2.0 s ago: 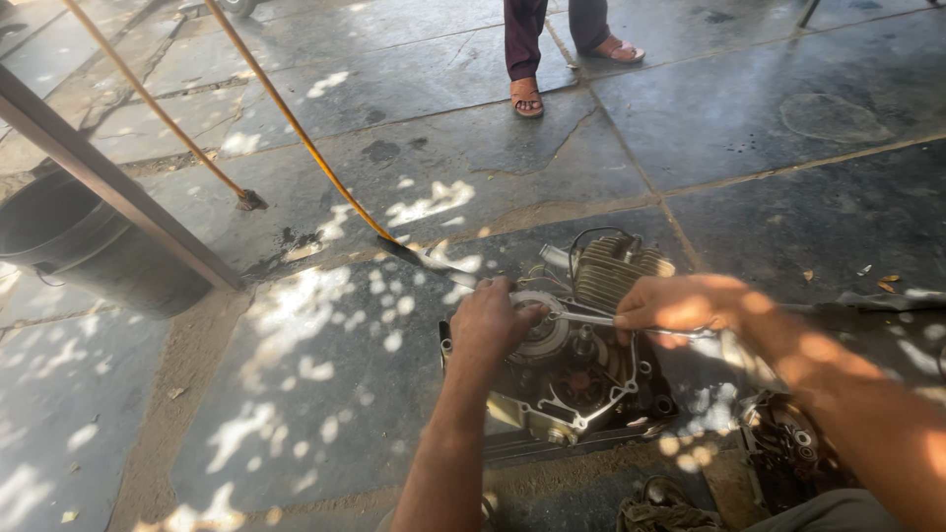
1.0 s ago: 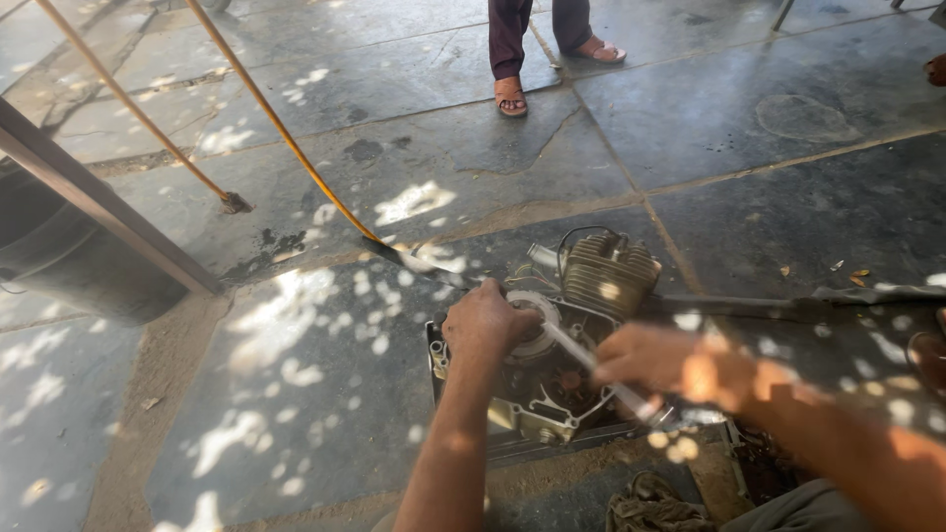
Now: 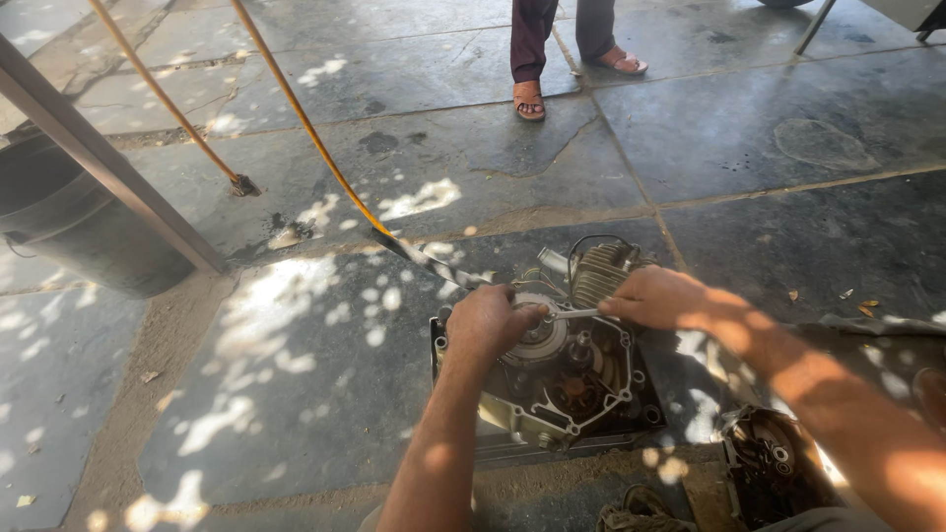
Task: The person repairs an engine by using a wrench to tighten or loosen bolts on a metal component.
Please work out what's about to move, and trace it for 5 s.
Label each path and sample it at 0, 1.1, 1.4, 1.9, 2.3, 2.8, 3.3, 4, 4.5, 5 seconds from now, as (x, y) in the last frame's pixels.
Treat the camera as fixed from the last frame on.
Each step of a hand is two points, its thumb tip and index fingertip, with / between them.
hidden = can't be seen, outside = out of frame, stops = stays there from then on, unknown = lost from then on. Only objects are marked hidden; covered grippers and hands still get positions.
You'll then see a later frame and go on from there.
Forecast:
silver metal wrench: (615, 312) (577, 405) (562, 380) (603, 278) (580, 247) (609, 280) (561, 227) (605, 292) (560, 229) (610, 297)
left hand: (546, 311)/(516, 315) (549, 323)/(513, 312) (544, 307)/(518, 305) (523, 310)/(505, 296) stops
right hand: (602, 307)/(630, 325) (548, 391)/(547, 399) (545, 392)/(536, 383) (580, 288)/(582, 284) (553, 275)/(575, 273) (601, 283)/(595, 286) (546, 274)/(556, 270) (570, 293)/(563, 301) (552, 274)/(552, 280) (558, 291)/(563, 302)

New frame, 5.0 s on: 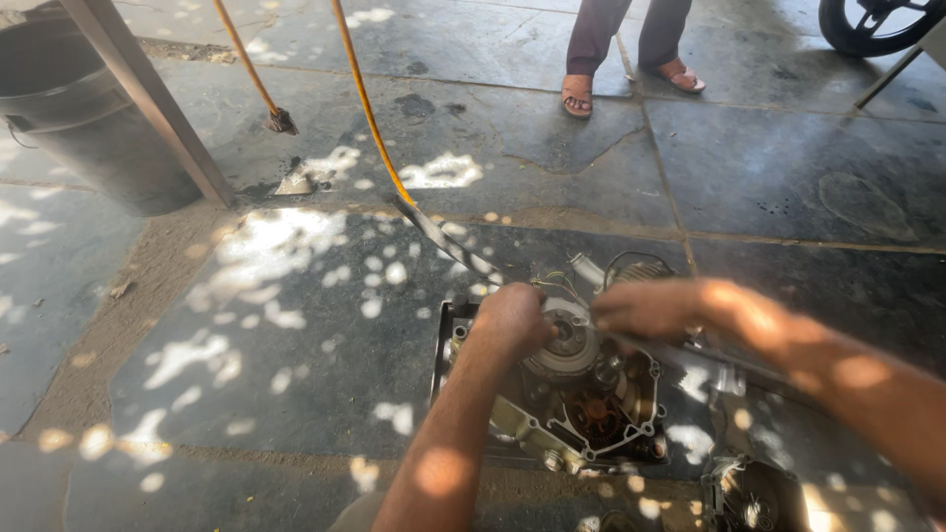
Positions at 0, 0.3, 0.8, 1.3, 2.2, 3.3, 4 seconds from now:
silver metal wrench: (650, 343) (633, 290) (592, 256) (635, 298) (581, 263) (702, 380) (732, 377)
left hand: (555, 335)/(540, 318) (554, 339)/(540, 319) (552, 340)/(538, 324) (554, 339)/(540, 321) (552, 341)/(540, 321) (542, 317)/(536, 306) (568, 322)/(575, 304)
right hand: (596, 324)/(596, 335) (602, 301)/(602, 311) (577, 311)/(573, 309) (594, 310)/(602, 320) (563, 300)/(559, 301) (688, 364)/(672, 373) (699, 349)/(687, 362)

